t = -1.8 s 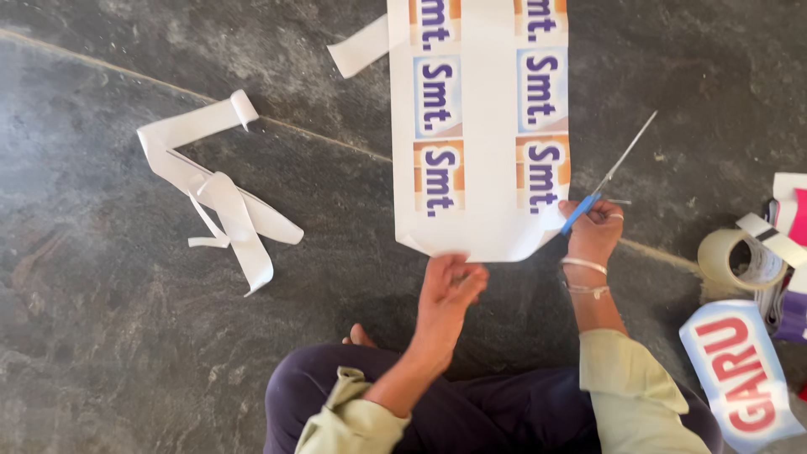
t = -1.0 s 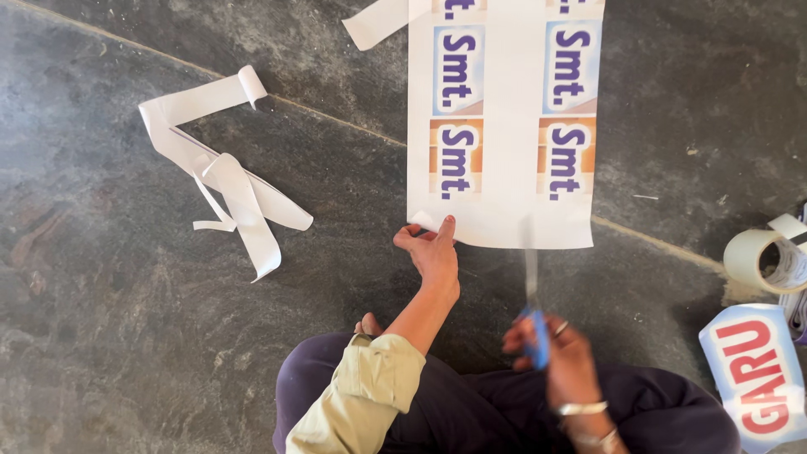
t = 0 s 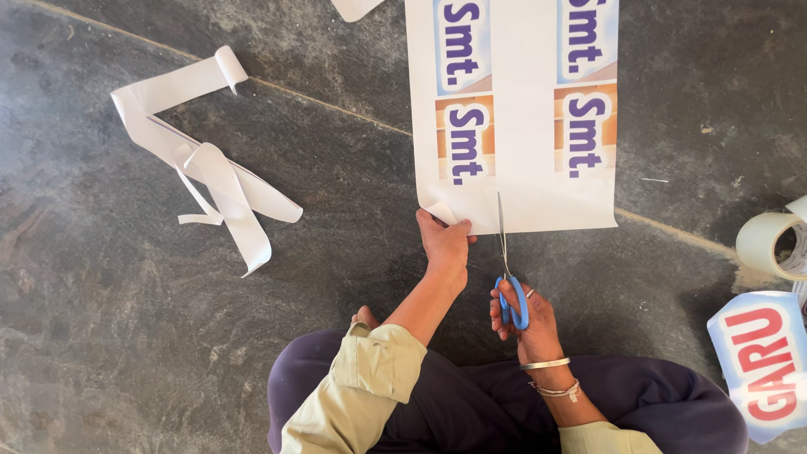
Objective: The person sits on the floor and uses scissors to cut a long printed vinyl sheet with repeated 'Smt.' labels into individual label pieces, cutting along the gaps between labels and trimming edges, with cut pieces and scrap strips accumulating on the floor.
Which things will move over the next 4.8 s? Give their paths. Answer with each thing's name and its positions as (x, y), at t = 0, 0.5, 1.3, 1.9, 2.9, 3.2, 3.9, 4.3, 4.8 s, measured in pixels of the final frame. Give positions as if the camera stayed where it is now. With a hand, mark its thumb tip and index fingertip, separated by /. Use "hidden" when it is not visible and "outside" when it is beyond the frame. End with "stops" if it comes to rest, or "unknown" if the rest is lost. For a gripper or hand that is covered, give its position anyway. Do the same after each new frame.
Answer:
blue-handled scissors: (507, 271) (514, 276) (522, 268) (525, 271) (522, 267) (525, 262) (528, 263) (527, 257) (529, 253)
long vinyl sheet printed with 'Smt.' labels: (514, 113) (517, 115) (525, 110) (530, 113) (528, 119) (533, 119) (537, 117) (535, 118) (538, 112)
left hand: (468, 223)/(447, 209) (469, 219)/(450, 205) (474, 219)/(456, 204) (482, 217)/(459, 204) (492, 230)/(466, 212) (497, 235)/(473, 215) (501, 239)/(478, 219) stops
right hand: (506, 282)/(496, 296) (514, 287)/(502, 301) (521, 278)/(515, 295) (522, 284)/(522, 298) (519, 281)/(517, 295) (523, 274)/(519, 289) (527, 275)/(520, 289) (524, 269)/(518, 284) (525, 266)/(519, 280)

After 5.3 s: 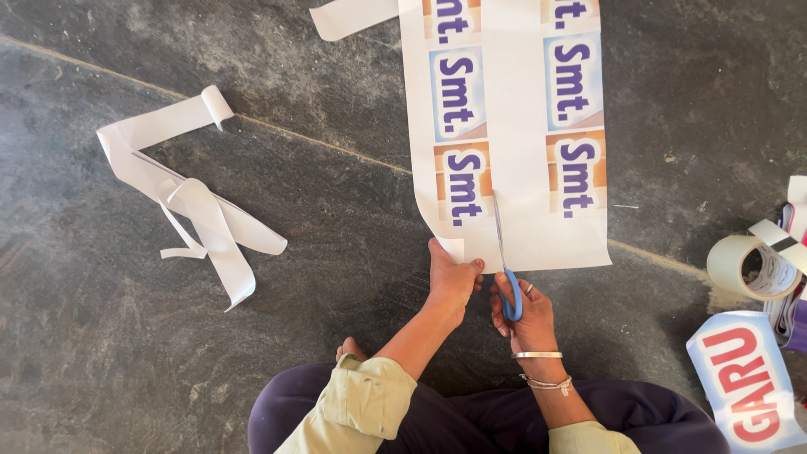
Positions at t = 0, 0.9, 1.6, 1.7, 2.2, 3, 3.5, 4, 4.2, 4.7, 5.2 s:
blue-handled scissors: (504, 261) (507, 245) (505, 235) (505, 235) (504, 227) (506, 220) (502, 219) (512, 213) (514, 208) (512, 207) (516, 199)
long vinyl sheet printed with 'Smt.' labels: (506, 134) (509, 128) (507, 128) (507, 128) (507, 128) (509, 131) (508, 130) (516, 126) (517, 126) (519, 129) (524, 127)
left hand: (480, 262)/(458, 242) (484, 268)/(462, 247) (485, 271)/(463, 251) (485, 270)/(463, 251) (486, 272)/(465, 254) (485, 273)/(440, 246) (483, 299)/(475, 245) (491, 308)/(482, 245) (486, 311)/(483, 246) (484, 313)/(484, 248) (488, 316)/(488, 250)
right hand: (502, 275)/(498, 289) (505, 257)/(501, 269) (504, 247)/(500, 262) (503, 247)/(499, 260) (502, 240)/(498, 251) (503, 233)/(501, 236) (502, 234)/(500, 249) (511, 227)/(509, 243) (513, 222)/(509, 238) (513, 219)/(509, 235) (516, 212)/(512, 230)

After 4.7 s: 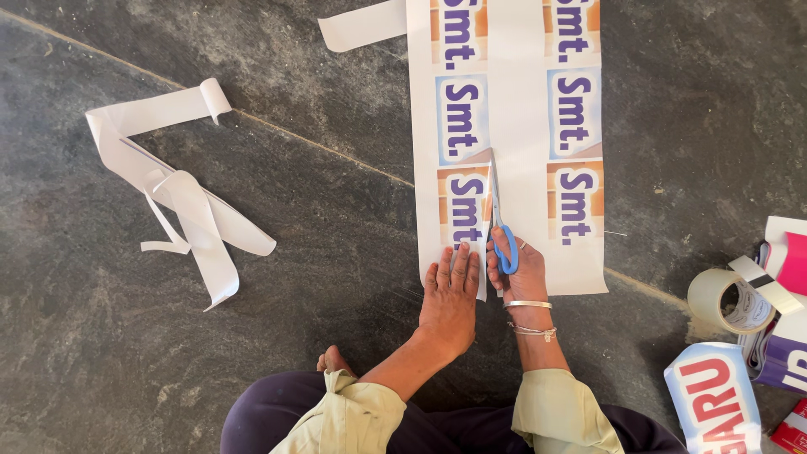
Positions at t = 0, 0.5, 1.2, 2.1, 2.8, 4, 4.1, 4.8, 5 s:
blue-handled scissors: (498, 218) (502, 211) (503, 203) (501, 189) (505, 178) (502, 154) (502, 149) (504, 151) (509, 137)
long vinyl sheet printed with 'Smt.' labels: (508, 148) (513, 146) (515, 145) (514, 148) (519, 150) (520, 152) (520, 150) (521, 146) (527, 121)
left hand: (465, 319)/(469, 256) (469, 321)/(473, 258) (473, 334)/(474, 261) (473, 343)/(473, 266) (476, 344)/(476, 270) (475, 345)/(473, 273) (476, 345)/(474, 271) (486, 275)/(480, 253) (472, 221)/(472, 179)
right hand: (498, 230)/(493, 245) (502, 224)/(496, 240) (503, 214)/(497, 231) (501, 199)/(494, 216) (505, 188)/(499, 207) (502, 162)/(496, 183) (502, 158)/(496, 181) (503, 159)/(497, 179) (508, 146)/(502, 168)

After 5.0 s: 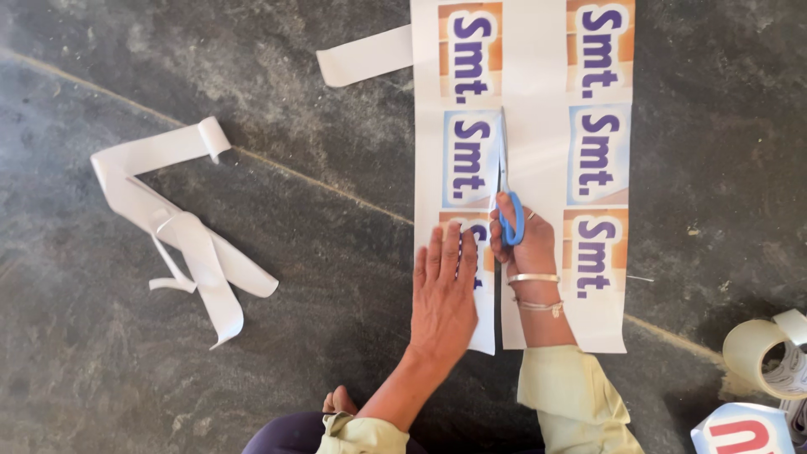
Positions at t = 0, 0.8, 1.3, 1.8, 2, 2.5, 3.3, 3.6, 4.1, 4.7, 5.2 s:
blue-handled scissors: (504, 184) (505, 129) (497, 125) (497, 117) (497, 110) (499, 103) (499, 83) (501, 74) (503, 72) (499, 57) (494, 54)
long vinyl sheet printed with 'Smt.' labels: (523, 173) (525, 94) (517, 92) (516, 91) (515, 92) (515, 92) (517, 86) (519, 85) (521, 84) (522, 74) (520, 70)
left hand: (463, 280)/(463, 237) (493, 211)/(478, 172) (485, 207)/(471, 170) (482, 212)/(468, 176) stops
right hand: (504, 196)/(497, 216) (505, 140)/(498, 157) (498, 135)/(489, 151) (498, 127)/(489, 144) (498, 119)/(488, 138) (501, 112)/(491, 133) (503, 88)/(493, 114) (505, 81)/(495, 107) (508, 79)/(497, 102) (504, 62)/(493, 91) (497, 58)/(490, 87)

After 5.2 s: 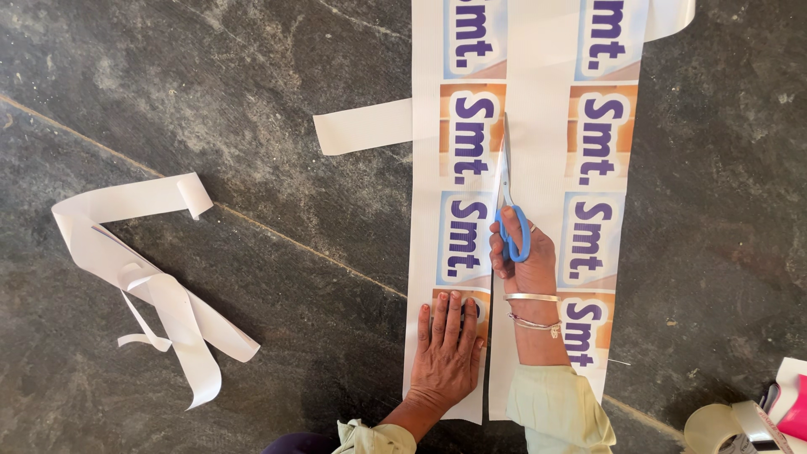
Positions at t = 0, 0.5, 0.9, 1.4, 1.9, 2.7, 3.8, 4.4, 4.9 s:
blue-handled scissors: (507, 197) (508, 190) (509, 181) (512, 168) (515, 158) (513, 143) (516, 117) (516, 104) (509, 95)
long vinyl sheet printed with 'Smt.' labels: (528, 195) (531, 193) (534, 188) (536, 179) (540, 175) (493, 200) (495, 194) stops
right hand: (511, 207)/(499, 225) (511, 201)/(499, 219) (510, 193)/(499, 212) (514, 178)/(502, 200) (517, 167)/(506, 191) (517, 152)/(506, 178) (522, 127)/(508, 155) (522, 113)/(510, 142) (514, 102)/(504, 134)

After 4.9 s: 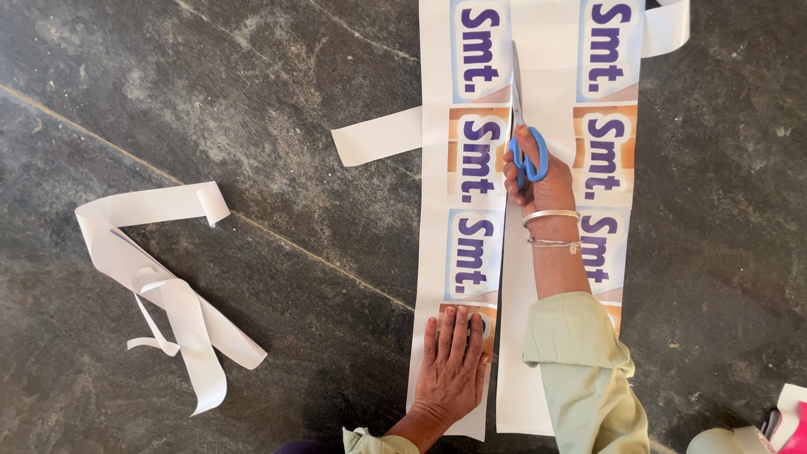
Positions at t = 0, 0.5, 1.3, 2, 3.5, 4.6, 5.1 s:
blue-handled scissors: (520, 120) (517, 113) (510, 102) (506, 92) (492, 66) (479, 49) (476, 42)
right hand: (524, 127)/(514, 156) (524, 120)/(513, 148) (512, 108)/(505, 139) (511, 95)/(501, 126) (491, 67)/(489, 103) (476, 48)/(477, 84) (472, 39)/(474, 78)

